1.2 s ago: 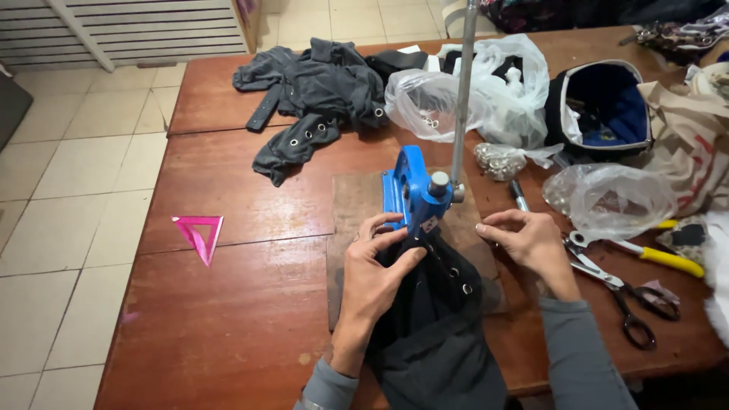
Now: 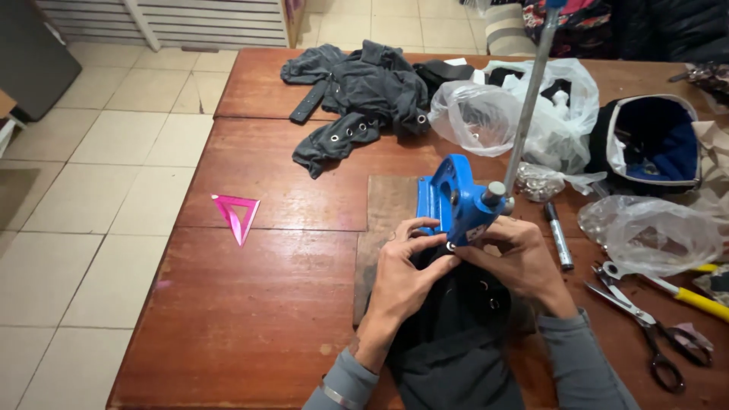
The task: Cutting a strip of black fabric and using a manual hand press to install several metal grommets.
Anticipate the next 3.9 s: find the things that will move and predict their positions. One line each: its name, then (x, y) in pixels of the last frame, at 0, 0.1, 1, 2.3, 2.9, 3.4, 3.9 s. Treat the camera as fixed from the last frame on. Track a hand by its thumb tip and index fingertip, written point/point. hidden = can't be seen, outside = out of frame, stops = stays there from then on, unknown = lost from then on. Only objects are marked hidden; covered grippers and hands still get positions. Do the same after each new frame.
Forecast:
black fabric piece with grommets: (453, 336) (452, 335) (455, 338) (451, 310) (461, 320) (482, 342) (462, 383)
small silver grommet: (451, 246) (449, 246) (450, 246) (450, 246) (458, 236) (497, 278) (487, 332)
metal lever of the blue hand press: (530, 100) (530, 100) (530, 100) (531, 268) (544, 104) stops
left hand: (450, 262)/(445, 238) (450, 262)/(444, 238) (451, 262)/(445, 237) (449, 254)/(442, 231) (442, 255)/(422, 205) (426, 293)/(420, 291) (406, 298)/(393, 300)
right hand: (462, 252)/(461, 239) (462, 251)/(464, 240) (494, 236)/(488, 210) (701, 148)/(656, 121) (490, 219)/(482, 198) (524, 249)/(519, 255) (527, 317)/(523, 313)

